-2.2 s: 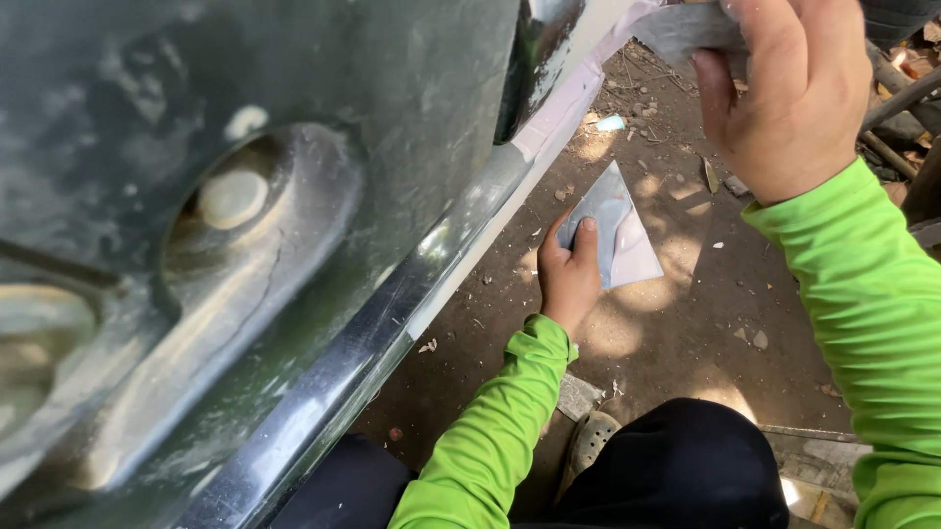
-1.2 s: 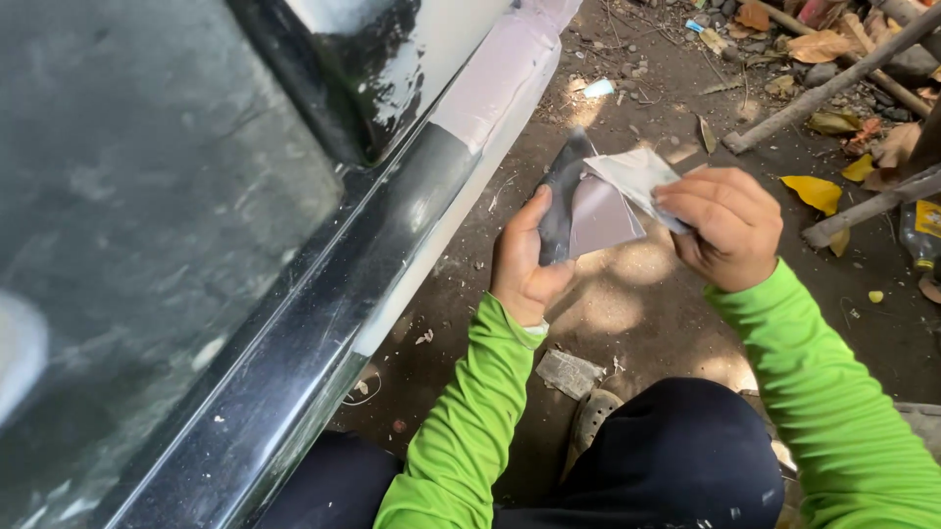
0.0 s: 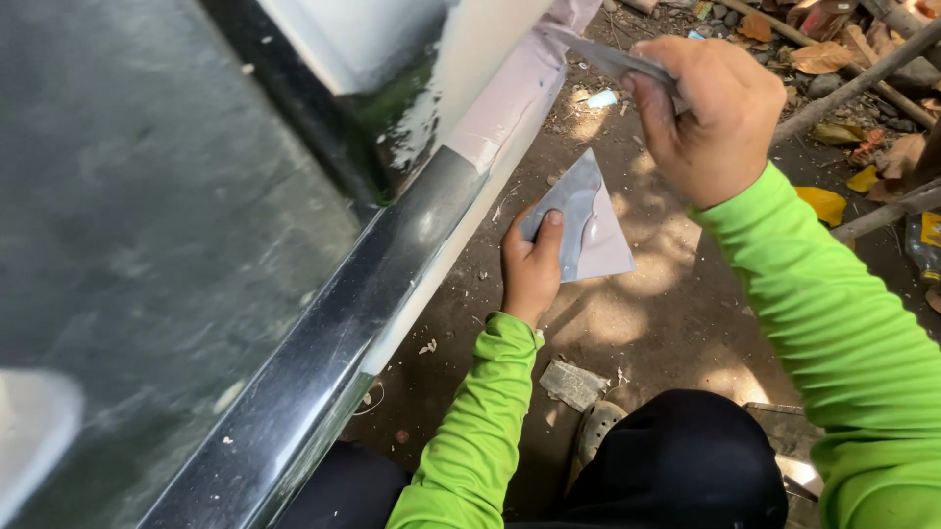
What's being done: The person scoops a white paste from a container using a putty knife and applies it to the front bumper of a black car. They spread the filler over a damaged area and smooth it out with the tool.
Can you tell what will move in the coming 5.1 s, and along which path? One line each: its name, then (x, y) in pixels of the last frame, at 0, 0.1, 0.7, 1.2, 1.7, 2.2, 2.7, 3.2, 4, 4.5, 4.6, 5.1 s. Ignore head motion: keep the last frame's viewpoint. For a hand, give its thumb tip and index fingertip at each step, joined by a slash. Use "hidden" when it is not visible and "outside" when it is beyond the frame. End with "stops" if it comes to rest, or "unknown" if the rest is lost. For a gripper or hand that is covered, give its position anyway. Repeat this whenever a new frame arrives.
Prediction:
triangular metal plate with filler: (584, 223) (584, 226) (589, 224) (593, 227) (593, 227) (592, 228) (580, 228) (578, 228) (565, 237) (558, 241) stops
rectangular metal putty spreader: (617, 62) (607, 53) (581, 64) (581, 62) (590, 27) (692, 8) (627, 29) (627, 78) (613, 67) (613, 38) (611, 41) (613, 75)
left hand: (555, 214)/(557, 200) (556, 215)/(557, 199) (564, 216)/(563, 200) (567, 218)/(567, 199) (566, 216)/(567, 199) (563, 216)/(564, 198) (550, 216)/(553, 200) (549, 216)/(554, 200) (537, 224)/(542, 211) (531, 227)/(533, 216) stops
right hand: (645, 71)/(651, 64) (640, 67)/(638, 53) (623, 80)/(610, 70) (617, 78)/(600, 51) (648, 65)/(617, 22) (707, 57)/(693, 39) (676, 48)/(669, 23) (651, 95)/(650, 89) (633, 71)/(647, 65) (629, 45)/(649, 31) (630, 51)/(648, 41) (639, 86)/(646, 80)

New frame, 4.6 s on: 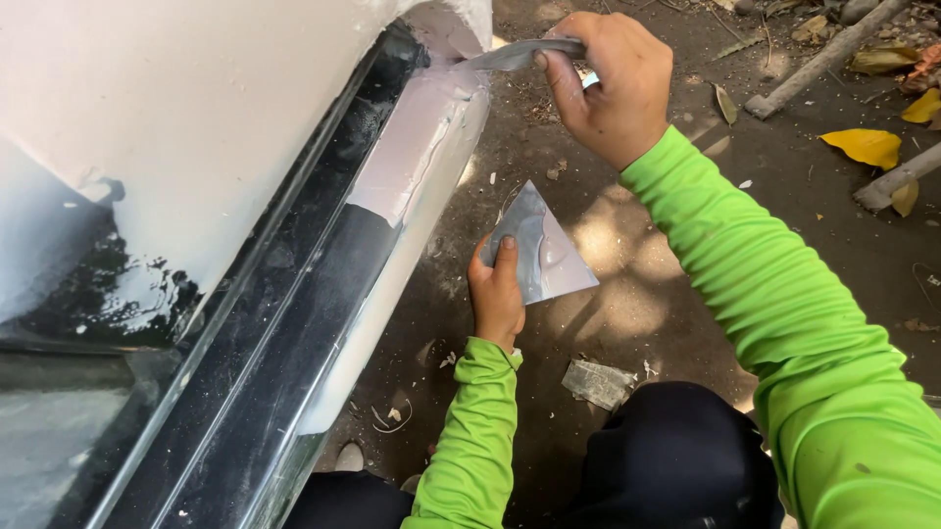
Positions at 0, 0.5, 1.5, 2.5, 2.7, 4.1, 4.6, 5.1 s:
triangular metal plate with filler: (540, 250) (535, 248) (542, 242) (517, 237) stops
rectangular metal putty spreader: (525, 53) (528, 91) (431, 60) (566, 222) (552, 213) (403, 75) (437, 122) (409, 92)
left hand: (507, 240)/(512, 227) (504, 240)/(507, 224) (502, 234)/(511, 218) (486, 238)/(493, 213) (485, 239)/(491, 211) (485, 233)/(493, 209) stops
right hand: (549, 58)/(561, 46) (561, 95)/(558, 92) (517, 91)/(471, 66) (581, 228)/(577, 203) (576, 216)/(570, 195) (485, 102)/(433, 74) (483, 132)/(460, 123) (461, 108)/(429, 93)

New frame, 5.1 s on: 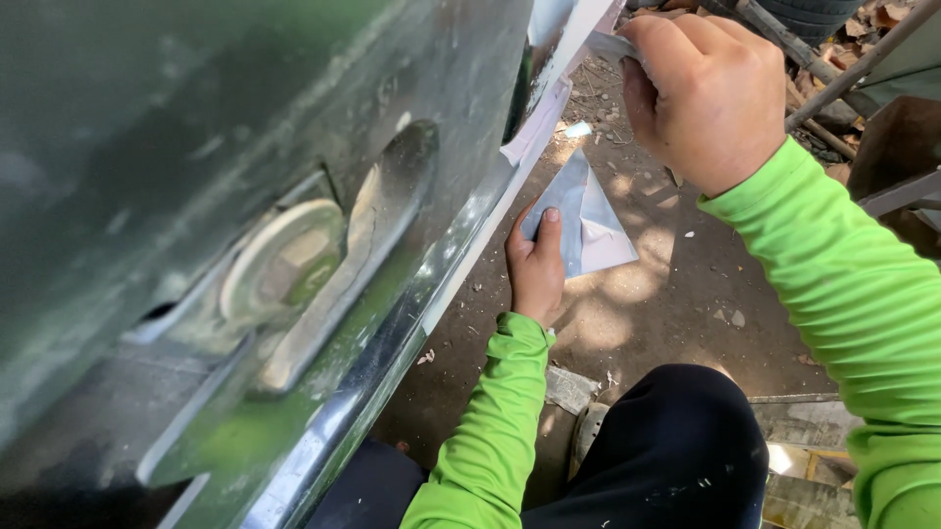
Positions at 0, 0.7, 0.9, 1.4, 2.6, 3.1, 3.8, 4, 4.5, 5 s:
triangular metal plate with filler: (584, 219) (589, 219) (590, 220) (595, 236) (556, 258) (559, 248) (583, 231) stops
rectangular metal putty spreader: (613, 46) (630, 18) (644, 20) (731, 157) (651, 68) (651, 195) (643, 209) (665, 167) (612, 71) (635, 34)
left hand: (551, 210)/(555, 196) (556, 213)/(563, 193) (557, 212)/(566, 194) (554, 218)/(562, 206) (522, 238)/(528, 232) (525, 232)/(533, 220) (565, 242)/(560, 217) (567, 243)/(563, 217) (557, 236)/(553, 211) (562, 238)/(555, 212)
right hand: (649, 68)/(639, 47) (685, 69)/(661, 40) (684, 74)/(658, 54) (762, 140)/(777, 114) (700, 59)/(697, 58) (659, 203)/(660, 191) (649, 242)/(637, 242) (666, 210)/(656, 206) (654, 100)/(629, 73) (699, 82)/(661, 43)

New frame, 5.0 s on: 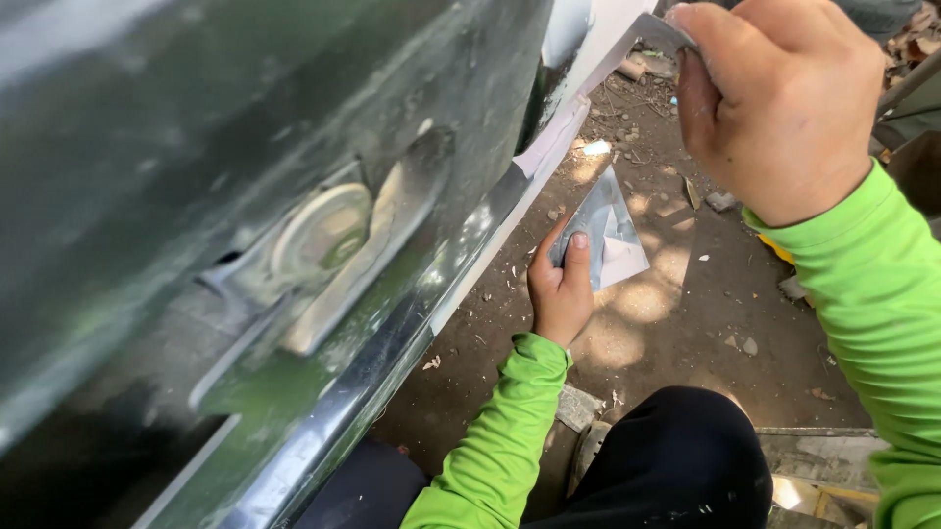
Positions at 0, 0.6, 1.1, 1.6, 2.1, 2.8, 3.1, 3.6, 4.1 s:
rectangular metal putty spreader: (666, 35) (666, 103) (643, 75) (640, 71) (654, 72) (620, 108) (614, 104) (622, 76) (635, 67)
right hand: (725, 83)/(691, 43) (695, 150)/(675, 118) (680, 98)/(654, 71) (678, 95)/(650, 69) (686, 94)/(661, 68) (641, 123)/(634, 106) (627, 116)/(624, 102) (640, 92)/(637, 80) (671, 90)/(654, 67)

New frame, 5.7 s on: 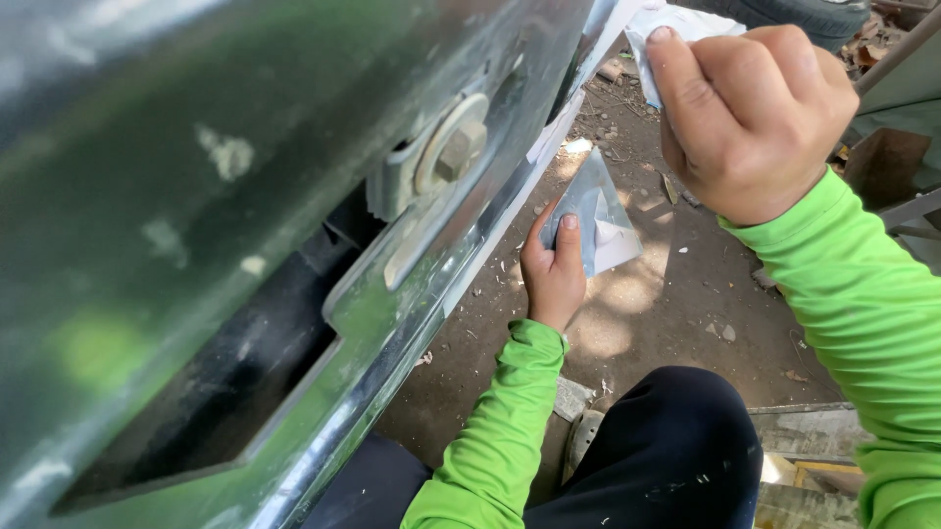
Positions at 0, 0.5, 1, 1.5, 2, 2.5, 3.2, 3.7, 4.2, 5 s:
triangular metal plate with filler: (595, 217) (613, 234) (598, 258) (587, 227) (592, 221) (595, 223) (599, 226) (593, 226) stops
rectangular metal putty spreader: (679, 37) (739, 177) (686, 183) (661, 165) (664, 193) (640, 102) (651, 35) (619, 92) (616, 96) (619, 70)
left hand: (570, 220)/(567, 198) (572, 219)/(574, 201) (565, 228)/(579, 214) (552, 216)/(557, 203) stops
right hand: (698, 75)/(663, 43) (766, 185)/(758, 161) (701, 186)/(691, 179) (699, 174)/(682, 166) (679, 226)/(665, 217) (669, 135)/(659, 110) (703, 75)/(677, 54) (635, 104)/(627, 93) (622, 109)/(619, 96) (638, 87)/(625, 70)

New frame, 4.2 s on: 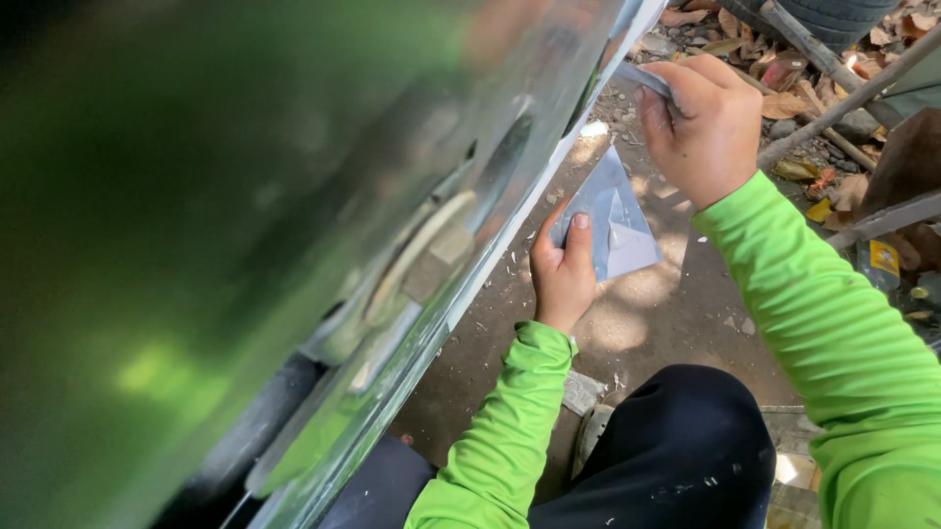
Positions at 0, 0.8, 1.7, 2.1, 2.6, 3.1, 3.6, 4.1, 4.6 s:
rectangular metal putty spreader: (645, 79) (652, 51) (668, 28) (678, 19) (677, 20) (675, 22) (656, 51) (675, 20) (675, 21)
right hand: (651, 93)/(649, 79) (673, 69)/(660, 51) (718, 64)/(697, 40) (743, 60)/(708, 28) (755, 70)/(714, 25) (741, 74)/(711, 38) (702, 79)/(674, 58) (738, 69)/(700, 26) (751, 76)/(709, 33)

